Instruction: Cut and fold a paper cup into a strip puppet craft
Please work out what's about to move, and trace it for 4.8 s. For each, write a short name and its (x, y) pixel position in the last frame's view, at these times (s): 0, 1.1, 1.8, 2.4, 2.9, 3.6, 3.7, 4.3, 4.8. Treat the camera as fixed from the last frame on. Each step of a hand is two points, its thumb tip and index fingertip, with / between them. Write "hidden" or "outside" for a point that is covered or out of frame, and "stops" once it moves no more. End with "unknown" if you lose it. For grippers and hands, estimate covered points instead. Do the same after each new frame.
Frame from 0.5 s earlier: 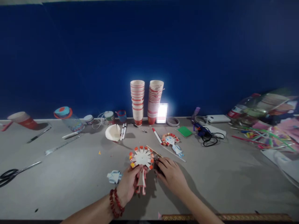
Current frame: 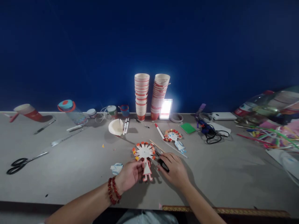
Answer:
white marker with black tip: (127, 126) (127, 126) (127, 126) (128, 126) (147, 146) (180, 177) (172, 179) (174, 172) (156, 151)
white marker cap: hidden hidden hidden hidden (139, 147) (140, 142) (140, 141) (140, 138) (140, 138)
black-handled scissors: (161, 162) (163, 163) (163, 163) (163, 163) (163, 163) (163, 157) (160, 156) (162, 151) (162, 151)
left hand: (145, 163)/(147, 161) (141, 165)/(145, 167) (129, 149)/(130, 151) (127, 149)/(127, 154) (135, 151)/(138, 147) (130, 152)/(127, 159) (130, 146)/(129, 150) (137, 160)/(139, 148) (139, 166)/(142, 156)
right hand: (160, 164)/(159, 158) (155, 137)/(154, 138) (136, 130)/(134, 129) (128, 132)/(127, 128) (146, 146)/(145, 144) (166, 163)/(162, 163) (162, 162)/(156, 159) (165, 158)/(161, 154) (146, 150)/(147, 151)

